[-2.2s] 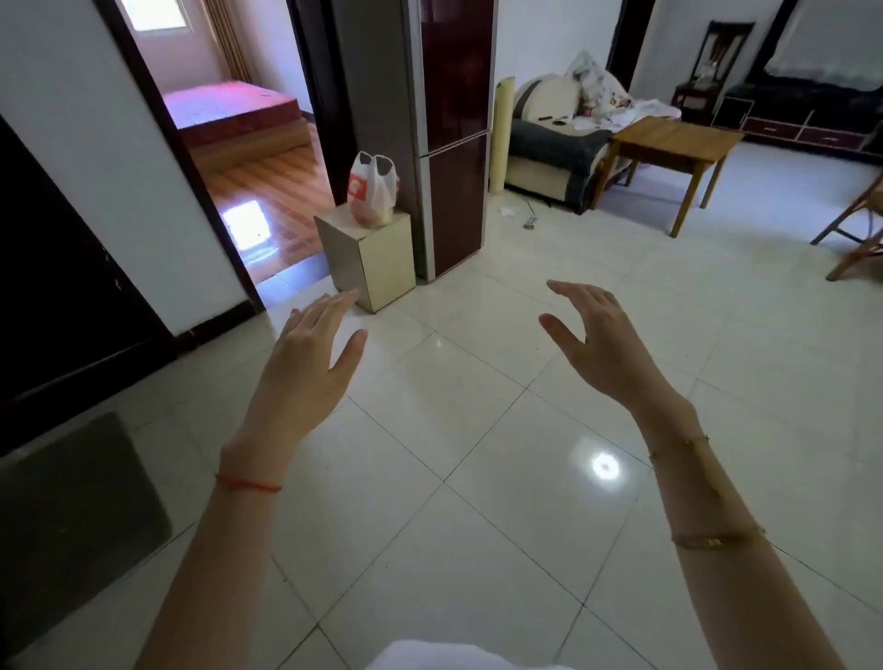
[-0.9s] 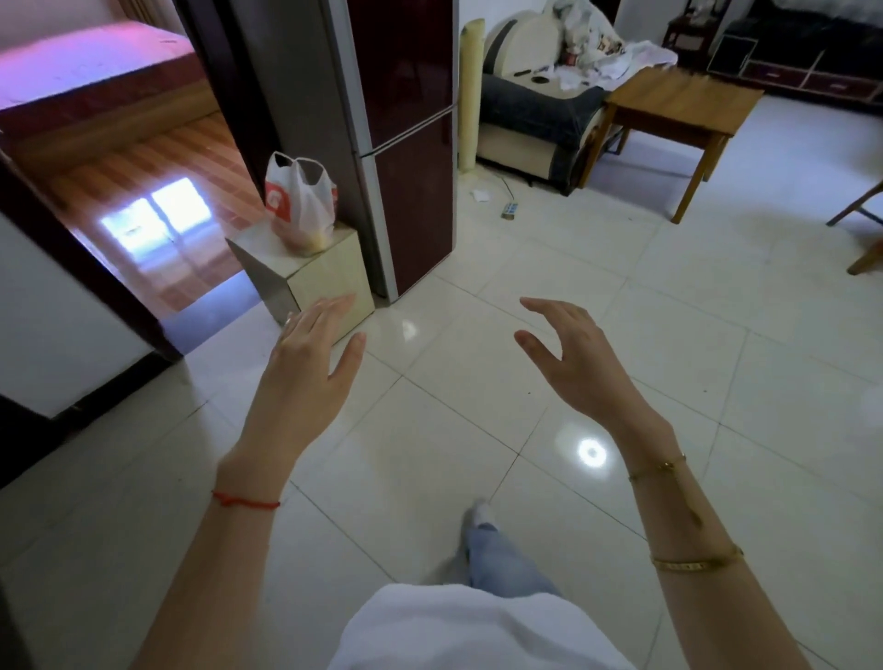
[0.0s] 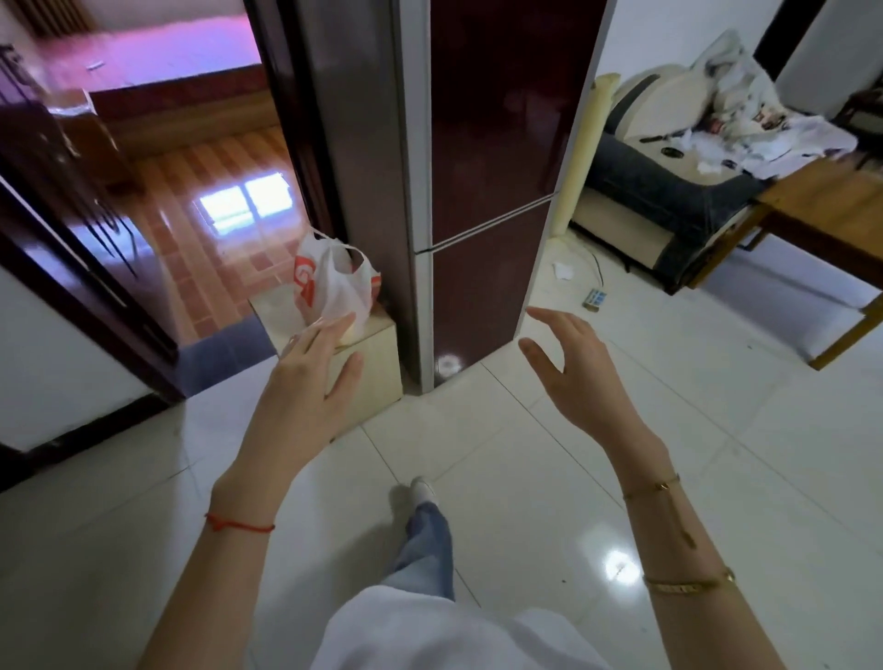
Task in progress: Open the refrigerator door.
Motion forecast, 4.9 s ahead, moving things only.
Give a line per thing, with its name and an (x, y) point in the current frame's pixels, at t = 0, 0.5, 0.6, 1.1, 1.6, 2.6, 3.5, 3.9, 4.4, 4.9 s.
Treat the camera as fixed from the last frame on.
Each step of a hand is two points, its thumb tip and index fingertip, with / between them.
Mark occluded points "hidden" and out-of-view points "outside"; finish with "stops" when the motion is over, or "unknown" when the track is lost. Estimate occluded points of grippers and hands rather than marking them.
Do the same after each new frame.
maroon upper refrigerator door: (508, 110) (508, 110) (508, 110) (508, 110) (508, 110) (554, 6) (650, 35) (686, 32) (713, 22) (721, 7)
left hand: (363, 357)/(352, 322) (378, 207)/(370, 191) (382, 202)/(376, 181) (401, 163)/(387, 140) (415, 110)/(392, 93) (457, 119)/(456, 117) (595, 98)/(591, 66) (676, 113)/(685, 74) (776, 104)/(782, 66) (814, 91)/(825, 55)
right hand: (522, 342)/(528, 309) (482, 209)/(488, 191) (481, 201)/(486, 185) (473, 152)/(476, 132) (429, 40)/outside (458, 52)/outside (662, 87)/(706, 33) (781, 88)/(830, 38) (880, 66)/outside outside

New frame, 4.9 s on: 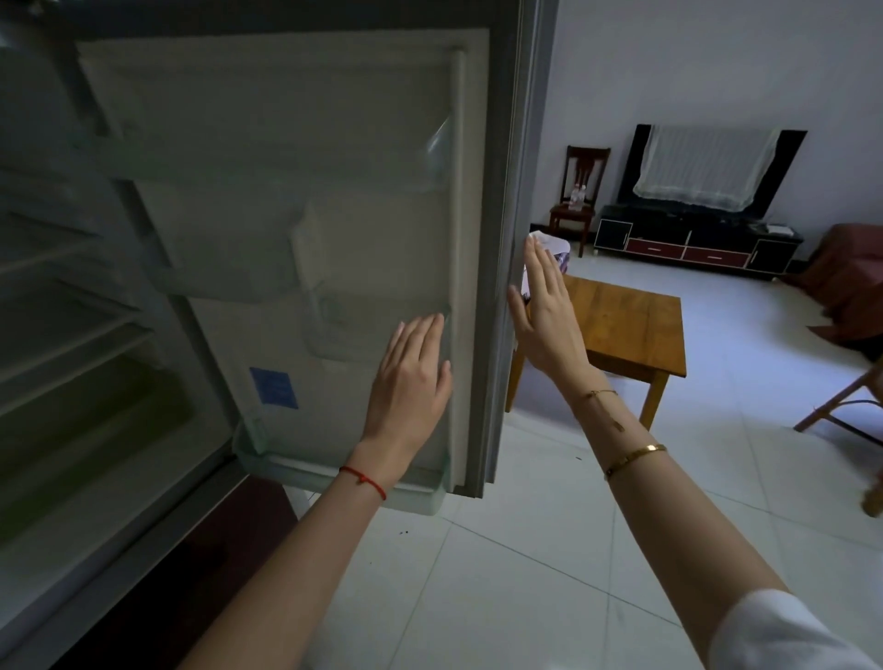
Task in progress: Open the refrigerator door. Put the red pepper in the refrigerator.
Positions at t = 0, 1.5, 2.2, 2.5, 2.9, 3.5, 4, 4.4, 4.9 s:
maroon upper refrigerator door: (317, 249) (338, 214) (213, 282) stops
left hand: (442, 359)/(433, 313) (466, 261)/(453, 238) (457, 303)/(421, 287) (421, 400)/(387, 383) (381, 604)/(338, 607) outside outside outside outside
right hand: (512, 283)/(532, 239) (481, 201)/(479, 176) (495, 261)/(486, 233) (470, 323)/(450, 299) (418, 415)/(388, 399) (161, 633)/(127, 613) outside outside outside

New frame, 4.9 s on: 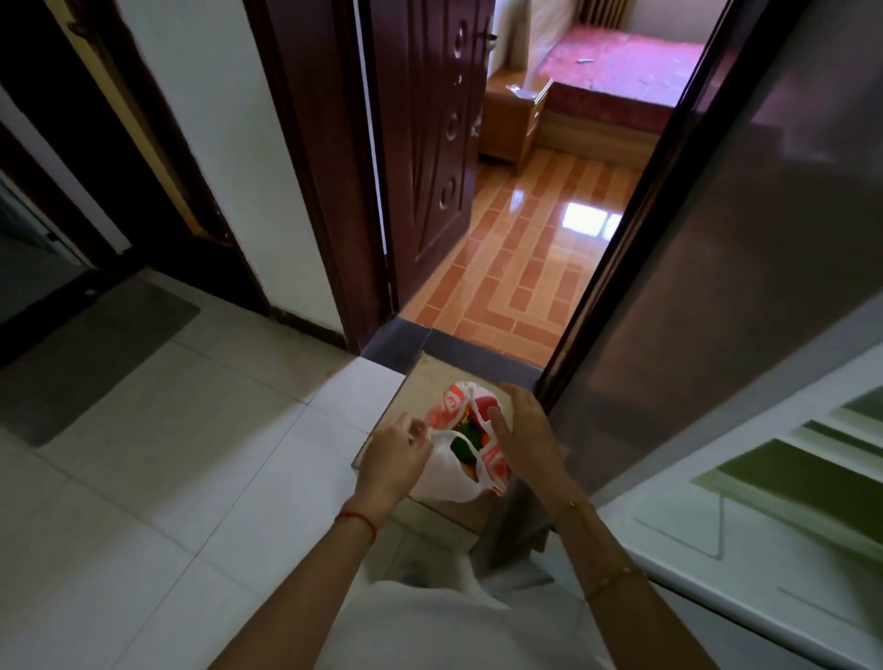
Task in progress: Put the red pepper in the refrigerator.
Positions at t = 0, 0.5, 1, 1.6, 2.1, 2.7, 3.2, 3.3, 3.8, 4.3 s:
white plastic bag with red print: (462, 445) (462, 448) (464, 453) (424, 504) (428, 551) (523, 668) (708, 640) (735, 613) (715, 555) (725, 581)
red bell pepper: (478, 413) (478, 413) (478, 413) (453, 499) (459, 569) outside outside outside outside hidden
green bell pepper: (466, 442) (466, 442) (466, 442) (403, 506) (404, 564) outside outside outside (759, 627) (751, 626)
orange: hidden hidden hidden (413, 473) (419, 523) (526, 666) (753, 662) (785, 637) (748, 556) (729, 544)
orange: hidden hidden hidden (389, 469) (383, 521) (478, 656) (696, 647) (725, 622) (697, 558) (686, 544)
left hand: (435, 432)/(425, 428) (462, 433)/(462, 442) (443, 416)/(445, 415) (383, 431)/(386, 414) (359, 521)/(369, 495) outside/(547, 661) outside outside (870, 608)/outside (848, 618)/outside
right hand: (491, 405)/(496, 388) (471, 396)/(476, 397) (472, 382)/(472, 387) (474, 439)/(463, 440) (487, 555)/(466, 548) outside outside outside outside outside

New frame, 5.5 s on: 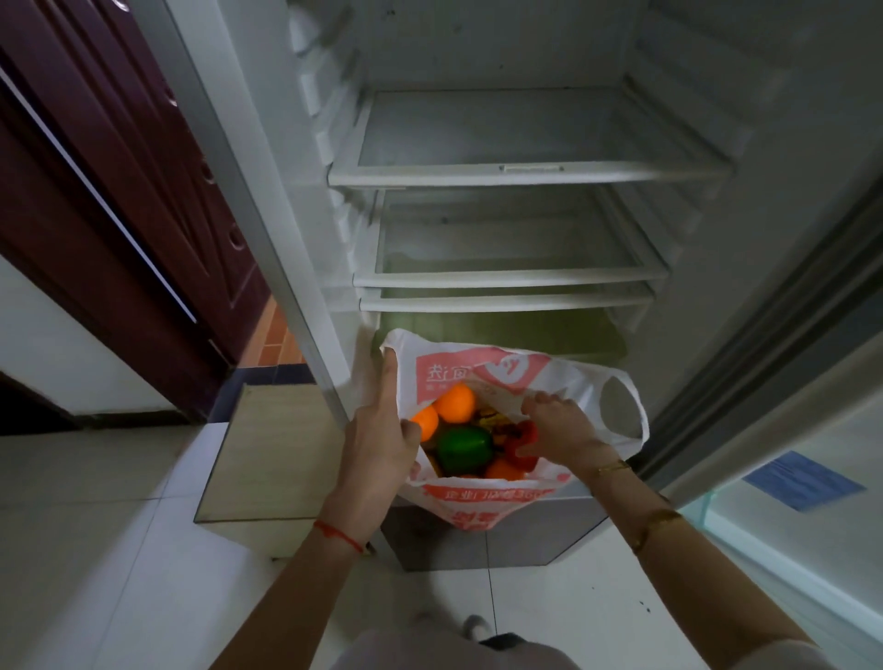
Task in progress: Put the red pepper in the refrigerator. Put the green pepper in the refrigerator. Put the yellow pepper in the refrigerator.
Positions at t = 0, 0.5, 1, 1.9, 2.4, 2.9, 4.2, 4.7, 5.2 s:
white plastic bag with red print: (497, 435) (513, 430) (502, 434) (483, 421) (509, 429) (504, 433) (482, 424) (504, 429) (499, 430)
red bell pepper: (521, 445) (526, 444) (500, 322) (402, 224) stops
green bell pepper: (464, 449) (464, 449) (464, 449) (464, 449) (464, 449) (453, 444) (464, 221) stops
left hand: (416, 411)/(378, 336) (431, 408)/(391, 336) (422, 390)/(392, 320) (426, 385)/(387, 306) (429, 415)/(394, 333) (432, 425)/(399, 346) (413, 390)/(373, 306) (411, 421)/(378, 335) (408, 435)/(379, 354)
right hand: (513, 443)/(522, 402) (514, 461)/(533, 415) (493, 354)/(511, 293) (395, 245)/(430, 200) (464, 424)/(455, 396) (462, 467)/(446, 409) (458, 253)/(501, 220) (447, 427)/(455, 412) (422, 460)/(425, 451)

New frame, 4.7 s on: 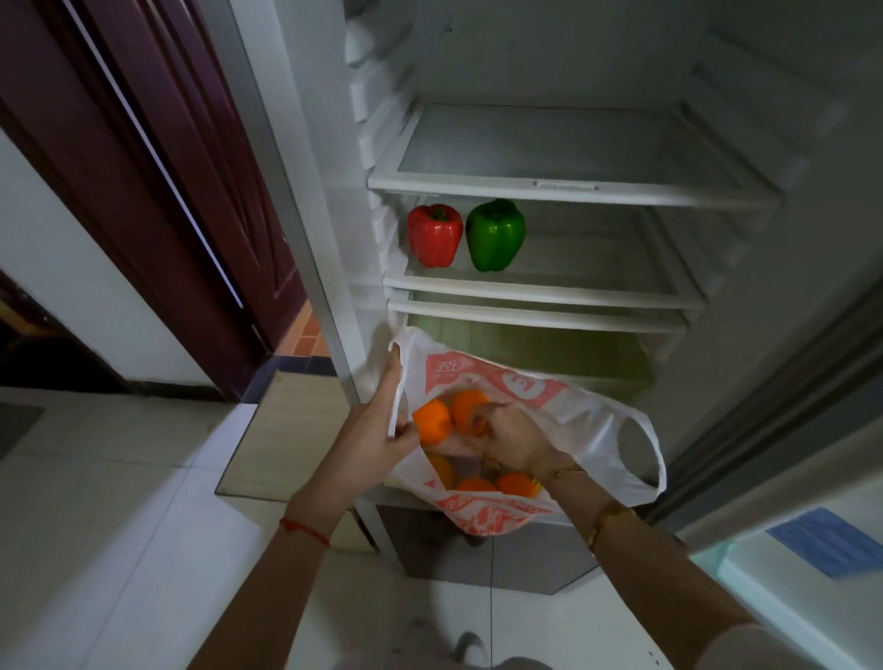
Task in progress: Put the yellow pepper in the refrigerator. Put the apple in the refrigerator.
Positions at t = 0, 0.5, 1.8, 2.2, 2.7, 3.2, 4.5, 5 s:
white plastic bag with red print: (510, 442) (505, 443) (509, 437) (502, 434) (506, 436) (502, 440) (496, 435) (494, 432)
small yellow pepper: (439, 470) (434, 466) (556, 244) stops
yellow apple: hidden hidden hidden hidden (425, 461) (421, 465) (463, 107) (440, 121)
left hand: (420, 422)/(397, 334) (416, 435)/(396, 353) (442, 398)/(420, 313) (436, 398)/(412, 315) (403, 427)/(380, 342) (398, 432)/(372, 355) (437, 379)/(412, 296) (438, 374)/(408, 292)
right hand: (457, 434)/(467, 421) (430, 464)/(434, 456) (539, 258)/(574, 227) (553, 253)/(584, 240) (433, 457)/(426, 432) (433, 478)/(412, 450) (435, 115)/(493, 42) (414, 129)/(475, 62)

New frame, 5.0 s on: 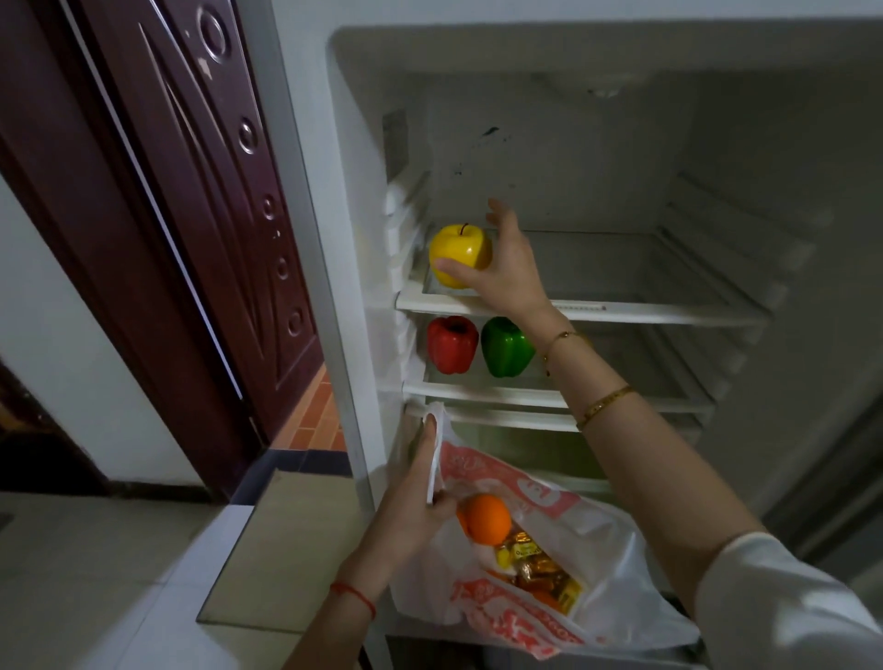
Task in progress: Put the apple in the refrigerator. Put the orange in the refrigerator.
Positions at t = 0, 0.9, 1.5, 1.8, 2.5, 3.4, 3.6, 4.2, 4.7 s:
white plastic bag with red print: (524, 553) (528, 560) (532, 556) (532, 561) (532, 555) (533, 561) (532, 558) (527, 566) (536, 566)
orange: (486, 518) (484, 520) (495, 489) (531, 387) (525, 259) stops
orange: (474, 537) (474, 537) (474, 537) (474, 537) (474, 537) (447, 531) (445, 531) (469, 500) (599, 323)
left hand: (461, 487)/(431, 405) (450, 517)/(421, 431) (465, 507)/(439, 422) (468, 495)/(449, 413) (460, 495)/(435, 411) (434, 529)/(405, 442) (434, 533)/(404, 445) (460, 511)/(429, 427) (477, 492)/(462, 409)
right hand: (438, 262)/(488, 208) (483, 529)/(480, 487) (490, 517)/(502, 462) (525, 409)/(541, 365) (511, 263)/(550, 250) (469, 584)/(475, 528) (432, 560)/(455, 497) (463, 528)/(461, 468) (558, 354)/(595, 292)

